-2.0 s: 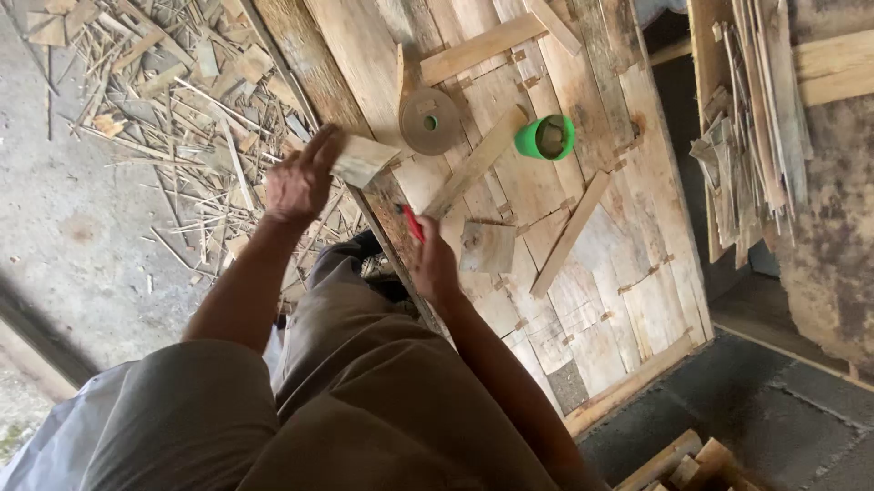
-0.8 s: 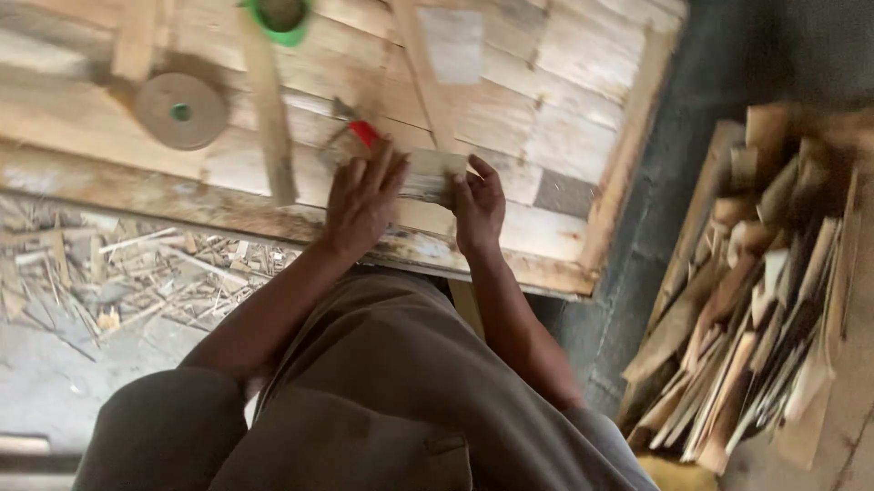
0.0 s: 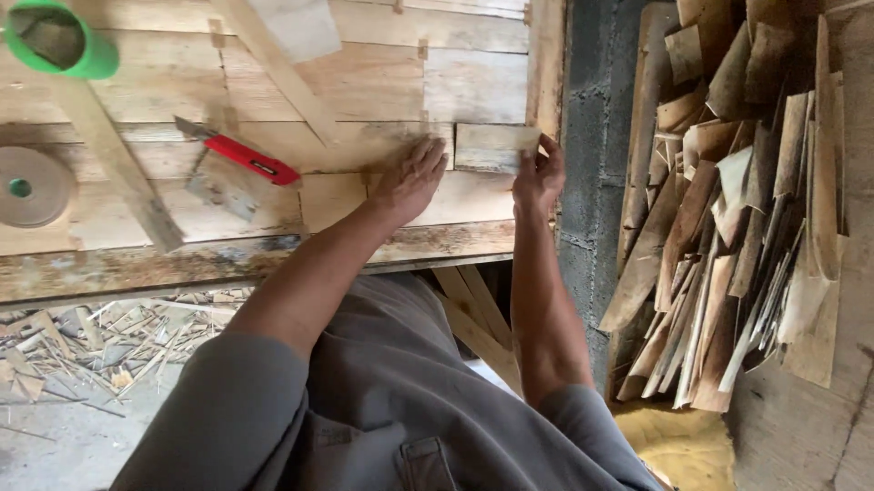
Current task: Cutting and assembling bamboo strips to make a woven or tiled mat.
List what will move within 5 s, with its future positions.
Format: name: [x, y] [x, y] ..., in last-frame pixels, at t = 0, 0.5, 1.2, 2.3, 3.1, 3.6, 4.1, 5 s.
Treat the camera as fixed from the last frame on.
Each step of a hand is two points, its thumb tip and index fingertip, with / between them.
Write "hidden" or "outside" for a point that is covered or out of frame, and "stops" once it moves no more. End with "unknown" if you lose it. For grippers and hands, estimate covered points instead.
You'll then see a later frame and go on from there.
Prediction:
small rectangular veneer piece with grey streak: [494, 147] [490, 145] [482, 146] [480, 143] [479, 140] [477, 136] [476, 137] [485, 145]
left hand: [430, 174]/[441, 151] [426, 170]/[451, 150] [425, 170]/[444, 149] [422, 170]/[443, 147] [439, 188]/[454, 149] stops
right hand: [526, 150]/[540, 135] [517, 146]/[530, 134] [508, 144]/[511, 133] [521, 151]/[514, 132] [510, 152]/[514, 128] [502, 139]/[499, 105] [486, 153]/[495, 109] [472, 166]/[475, 162]

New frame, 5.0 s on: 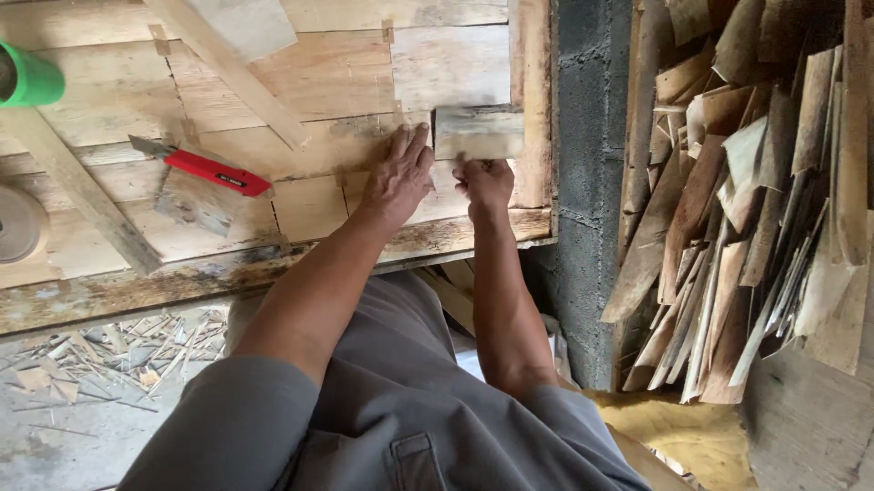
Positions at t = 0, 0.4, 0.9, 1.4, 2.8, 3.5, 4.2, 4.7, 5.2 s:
left hand: [430, 189]/[421, 151] [430, 192]/[435, 138] [429, 187]/[435, 136] [430, 190]/[437, 139] [427, 170]/[451, 136] [446, 152]/[471, 123] [447, 159]/[451, 149] [442, 158]/[455, 136] [431, 160]/[449, 146]
right hand: [466, 158]/[468, 152] [461, 151]/[466, 155] [502, 152]/[523, 139] [506, 147]/[506, 145] [518, 138]/[512, 109] [525, 136]/[515, 108] [527, 138]/[522, 106] [413, 263]/[405, 244] [272, 278]/[262, 243]

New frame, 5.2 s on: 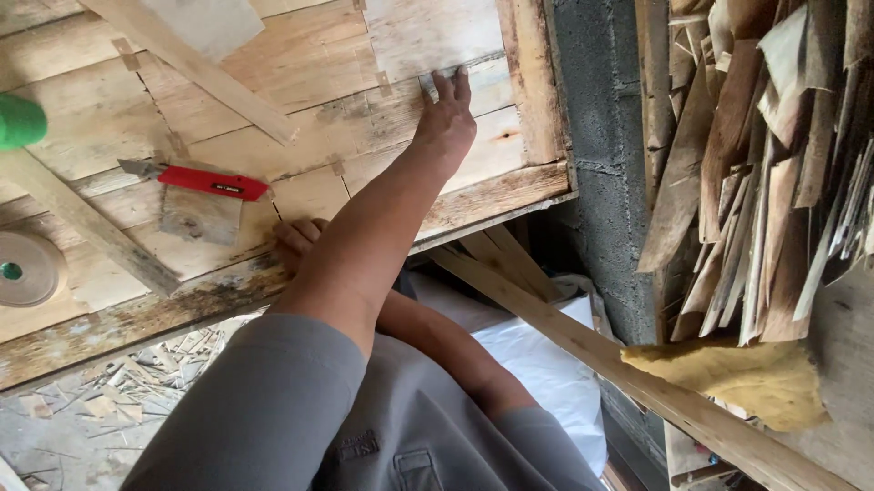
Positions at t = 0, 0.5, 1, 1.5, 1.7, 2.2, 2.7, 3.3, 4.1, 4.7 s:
small rectangular veneer piece with grey streak: [478, 90] [468, 76] [484, 82] [483, 84] [483, 84] [486, 77] [490, 76] stops
red utility knife: [201, 180] [201, 180] [210, 178] [215, 198] [290, 257] [528, 218] [523, 61] [519, 55] [535, 48] [543, 43]
left hand: [429, 125]/[447, 108] [458, 107]/[454, 78] [462, 126]/[465, 97] [460, 129]/[464, 104] [454, 128]/[463, 103] [454, 119]/[466, 91] [467, 121]/[469, 101] [464, 122]/[465, 108] [458, 121]/[462, 103] [461, 120]/[466, 98]
right hand: [286, 275]/[270, 242] [274, 240]/[255, 211] [248, 197]/[231, 172] [250, 212]/[240, 196] [314, 249]/[302, 229] [534, 236]/[518, 221] [536, 45]/[534, 51] [536, 40]/[524, 37] [555, 33]/[551, 40] [565, 38]/[554, 26]

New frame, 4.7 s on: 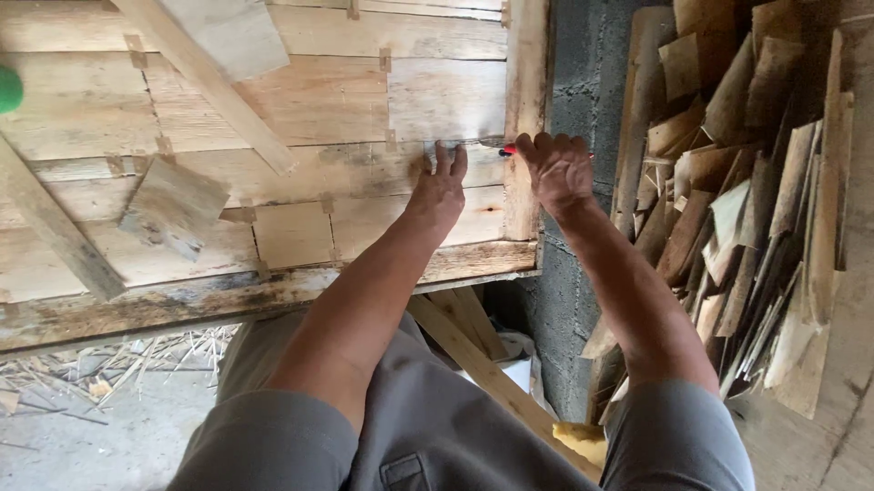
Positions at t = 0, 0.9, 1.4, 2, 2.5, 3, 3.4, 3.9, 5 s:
red utility knife: [518, 150] [524, 146] [539, 141] [545, 146] [566, 122] [506, 131] [518, 81] [506, 154] [501, 151]
right hand: [537, 157]/[530, 145] [532, 148]/[536, 144] [552, 147]/[550, 140] [558, 156]/[558, 147] [561, 148]/[538, 128] [506, 138]/[508, 129] [513, 86]/[506, 95] [513, 148]/[509, 147] [517, 154]/[514, 151]

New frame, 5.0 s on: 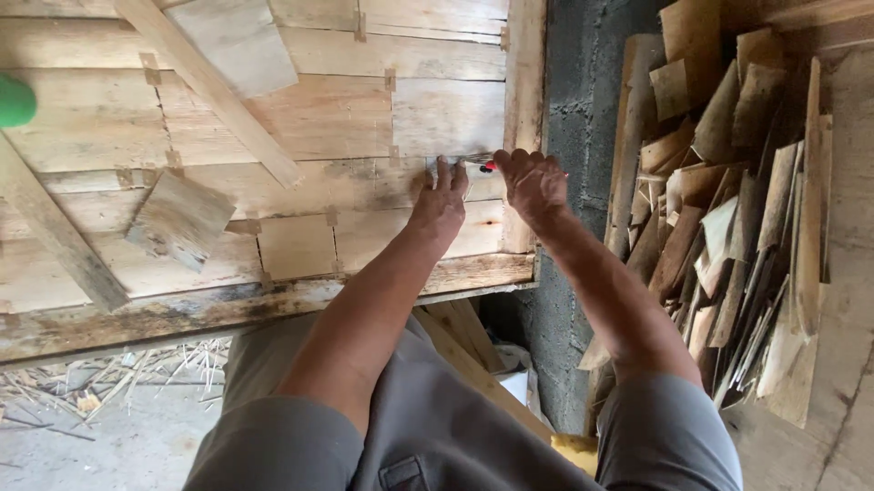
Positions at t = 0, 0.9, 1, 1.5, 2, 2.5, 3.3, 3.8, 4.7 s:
red utility knife: [497, 165] [521, 155] [538, 126] [488, 144] [509, 97] [496, 173] [485, 281] [516, 209] [502, 203]
left hand: [443, 210]/[450, 190] [441, 208]/[447, 188] [440, 208]/[446, 189] [440, 211]/[443, 193] [433, 210]/[446, 183] [431, 207]/[445, 189] [443, 195]/[474, 182] [439, 198]/[472, 182] [430, 196]/[472, 179]
right hand: [513, 168]/[510, 166] [541, 166]/[531, 158] [553, 127]/[535, 125] [488, 151]/[484, 149] [502, 106]/[495, 105] [485, 182]/[485, 182] [475, 288]/[478, 276] [518, 214]/[518, 198] [509, 214]/[510, 212]

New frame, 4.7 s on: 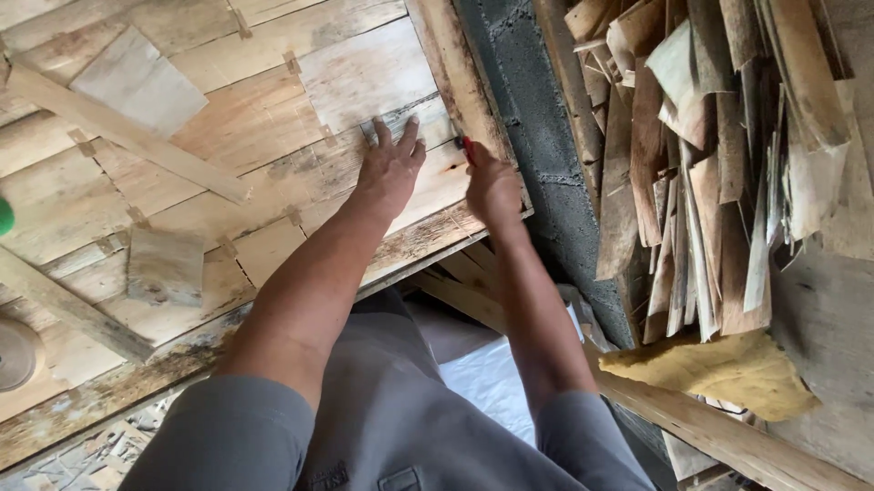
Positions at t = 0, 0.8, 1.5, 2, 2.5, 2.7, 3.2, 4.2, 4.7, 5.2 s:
red utility knife: [470, 150] [454, 138] [481, 113] [470, 126] [470, 127] [474, 130] [479, 125] [495, 130] [430, 115] [417, 111]
left hand: [383, 170]/[423, 137] [381, 170]/[422, 138] [384, 168]/[424, 136] [389, 172]/[420, 139] [397, 204]/[385, 141] [383, 183]/[389, 144] [380, 171]/[391, 140] stops
right hand: [480, 159]/[483, 157] [468, 159]/[471, 135] [476, 139]/[466, 109] [465, 148]/[455, 133] [469, 153]/[456, 126] [470, 156]/[460, 131] [461, 143]/[462, 120] [503, 133]/[505, 96] [445, 125]/[444, 122] [416, 128]/[426, 114]

